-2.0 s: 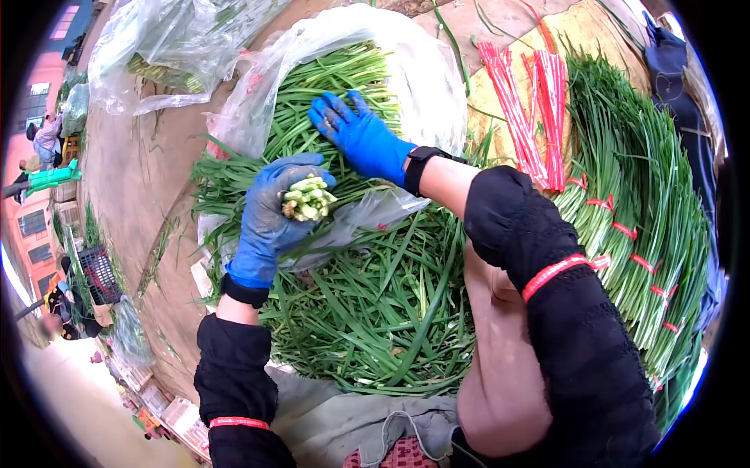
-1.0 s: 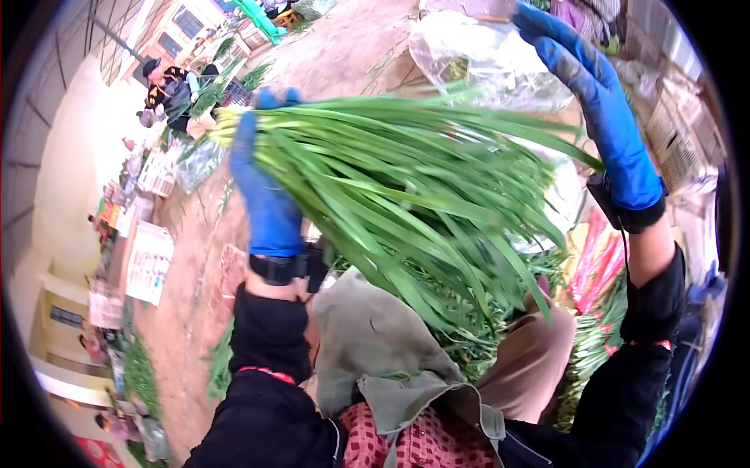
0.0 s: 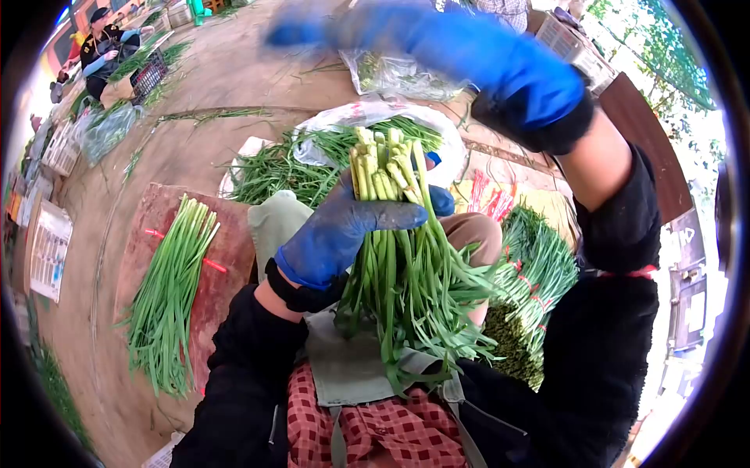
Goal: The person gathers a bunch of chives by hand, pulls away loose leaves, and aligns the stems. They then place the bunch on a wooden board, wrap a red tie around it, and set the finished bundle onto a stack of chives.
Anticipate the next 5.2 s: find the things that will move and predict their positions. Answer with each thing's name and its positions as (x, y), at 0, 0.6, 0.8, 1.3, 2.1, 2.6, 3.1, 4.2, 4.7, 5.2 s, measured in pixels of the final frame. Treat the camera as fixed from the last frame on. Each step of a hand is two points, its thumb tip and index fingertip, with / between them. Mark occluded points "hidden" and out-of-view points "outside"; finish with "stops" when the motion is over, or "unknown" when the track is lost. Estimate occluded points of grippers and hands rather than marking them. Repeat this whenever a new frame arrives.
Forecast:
bunch of green chives: (404, 252) (356, 233) (344, 218) (368, 178) (257, 161) (287, 190) (285, 208) (282, 149) (259, 200) (254, 199)
left hand: (423, 208)/(429, 160) (312, 137)/(327, 112) (301, 93)/(317, 70) (329, 111)/(334, 101) (275, 177)/(280, 153) (294, 201)/(298, 188) (329, 181)/(348, 221) (313, 154)/(299, 114) (171, 137)/(186, 124) (175, 167)/(188, 160)
right hand: (334, 125)/(294, 109) (364, 167)/(334, 127) (335, 221)/(319, 138) (365, 136)/(349, 124) (407, 149)/(424, 110) (390, 162)/(389, 112) (348, 205)/(337, 186) (311, 218)/(297, 189) (410, 133)/(390, 111) (368, 198)/(354, 195)

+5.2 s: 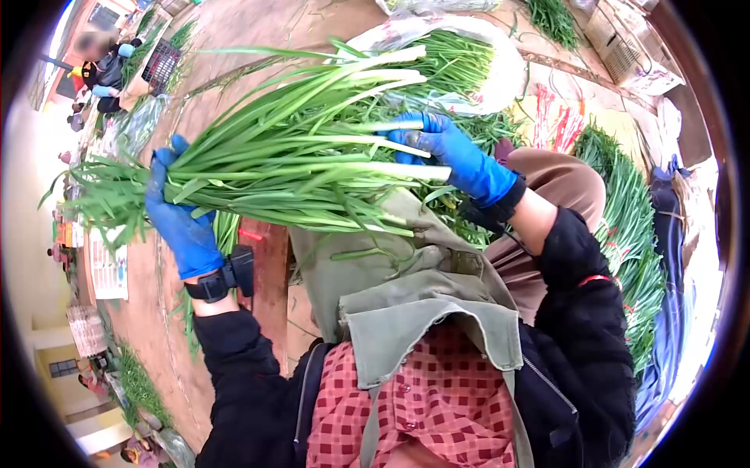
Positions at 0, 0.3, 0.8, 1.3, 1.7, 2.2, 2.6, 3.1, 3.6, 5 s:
bunch of green chives: (258, 164) (251, 183) (236, 197) (249, 204) (247, 179) (259, 191) (261, 185) (261, 203) (261, 221) (299, 178)
left hand: (156, 163)/(169, 149) (149, 196)/(155, 194) (147, 201)/(152, 191) (149, 220)/(152, 220) (143, 176)/(160, 156) (145, 194)/(150, 205) (149, 199)/(154, 218) (142, 225)/(145, 215) (150, 239)/(154, 241) (218, 203)/(225, 185)
right hand: (401, 134)/(383, 132) (436, 101)/(414, 93) (350, 152)/(328, 113) (425, 138)/(419, 129) (374, 120)/(375, 86) (414, 162)/(399, 147) (388, 126)/(375, 125) (361, 154)/(359, 151) (442, 140)/(440, 116) (381, 137)/(361, 147)

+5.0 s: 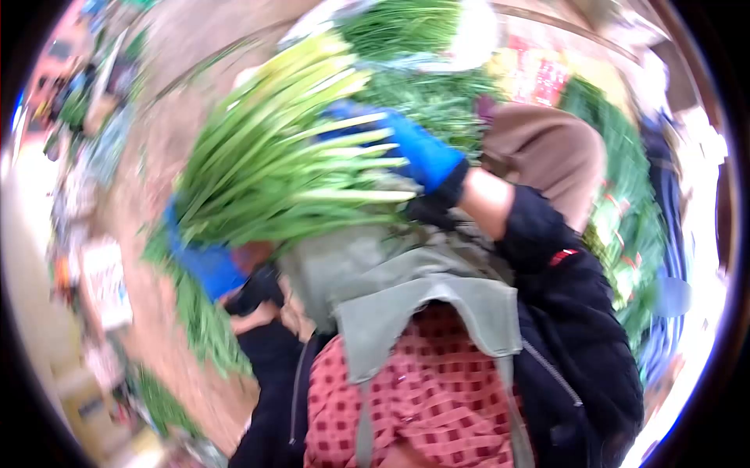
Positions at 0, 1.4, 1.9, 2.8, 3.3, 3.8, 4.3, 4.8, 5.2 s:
bunch of green chives: (264, 170) (458, 168) (269, 148) (270, 155) (266, 164) (269, 170) (265, 163) (262, 162) (236, 172)
left hand: (187, 213)/(191, 191) (505, 205)/(507, 191) (181, 184)/(197, 166) (180, 187)/(187, 172) (163, 191)/(166, 181) (163, 196)/(166, 187) (166, 189)/(172, 175) (162, 190)/(165, 176) (147, 189)/(152, 179)
right hand: (346, 110)/(326, 124) (454, 112)/(451, 104) (549, 65)/(528, 67) (391, 98)/(356, 87) (455, 82)/(440, 69) (473, 50)/(460, 58) (354, 143)/(341, 136) (426, 126)/(420, 94) (366, 113)/(355, 92)

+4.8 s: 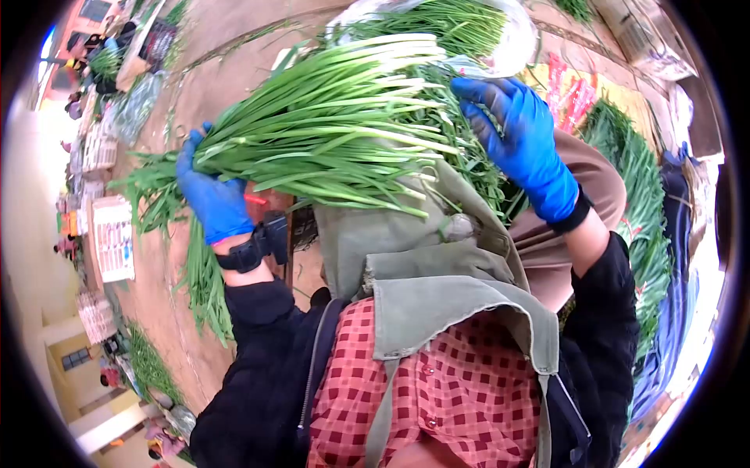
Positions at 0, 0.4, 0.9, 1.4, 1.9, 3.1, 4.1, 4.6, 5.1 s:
bunch of green chives: (299, 129) (273, 132) (266, 116) (449, 40) (331, 115) (267, 126) (271, 117) (275, 117) (273, 109)
left hand: (195, 140)/(200, 127) (181, 134)/(188, 125) (156, 85)/(177, 63) outside (202, 45)/(247, 6) (164, 121)/(172, 100) (173, 130)/(190, 112) (182, 140)/(192, 123) (183, 138)/(200, 120)
right hand: (465, 111)/(464, 81) (410, 94)/(402, 73) (463, 113)/(454, 47) (413, 19)/outside (429, 58)/(413, 24) (406, 119)/(395, 81) (386, 123)/(372, 109) (435, 110)/(446, 108) (462, 128)/(469, 132)

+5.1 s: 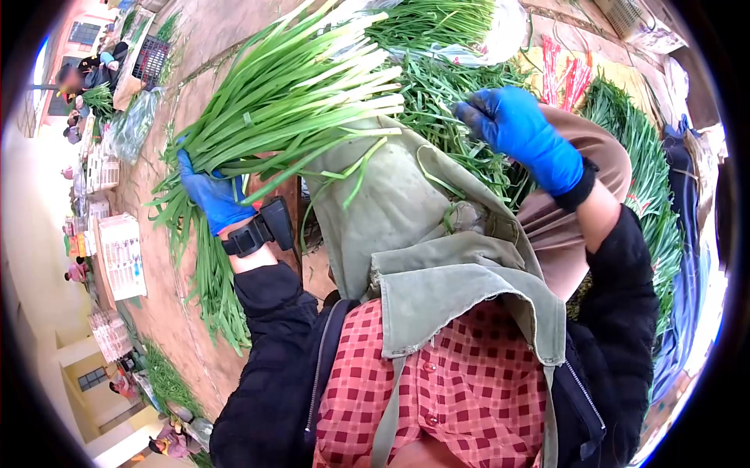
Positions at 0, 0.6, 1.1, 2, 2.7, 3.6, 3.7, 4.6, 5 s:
bunch of green chives: (270, 111) (271, 116) (275, 118) (284, 122) (289, 121) (285, 139) (283, 135) (273, 170) (268, 169)
left hand: (181, 148)/(198, 129) (187, 152)/(201, 128) (194, 147)/(208, 129) (198, 153)/(209, 137) (190, 145)/(202, 126) (190, 159)/(199, 143) (186, 156)/(193, 143) (170, 186)/(167, 171) (166, 171)/(161, 158)
right hand: (460, 113)/(468, 117) (381, 109)/(385, 90) (358, 114)/(352, 98) (400, 101)/(397, 107) (382, 73)/(381, 77) (440, 70)/(457, 78) (443, 76)/(452, 73) (431, 111)/(445, 104) (439, 108)/(451, 113)

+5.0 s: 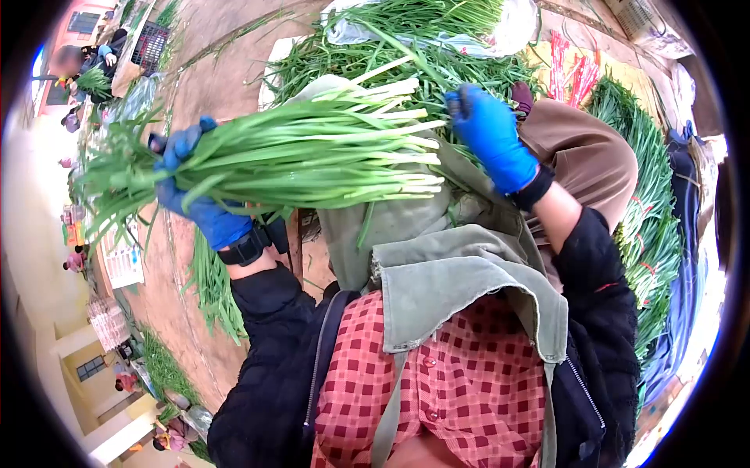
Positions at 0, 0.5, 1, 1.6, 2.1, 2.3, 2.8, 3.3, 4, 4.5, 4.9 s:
bunch of green chives: (270, 158) (340, 7) (487, 36) (294, 98) (263, 116) (255, 131) (243, 148) (226, 192) (213, 201) (230, 195) (239, 196)
right hand: (449, 98)/(461, 104) (334, 11)/outside outside outside/(363, 15) (399, 22)/(385, 26) (447, 27)/(438, 35) (338, 84)/(320, 71) (477, 95)/(470, 87) (258, 115)/(261, 122) outside/(260, 24) outside

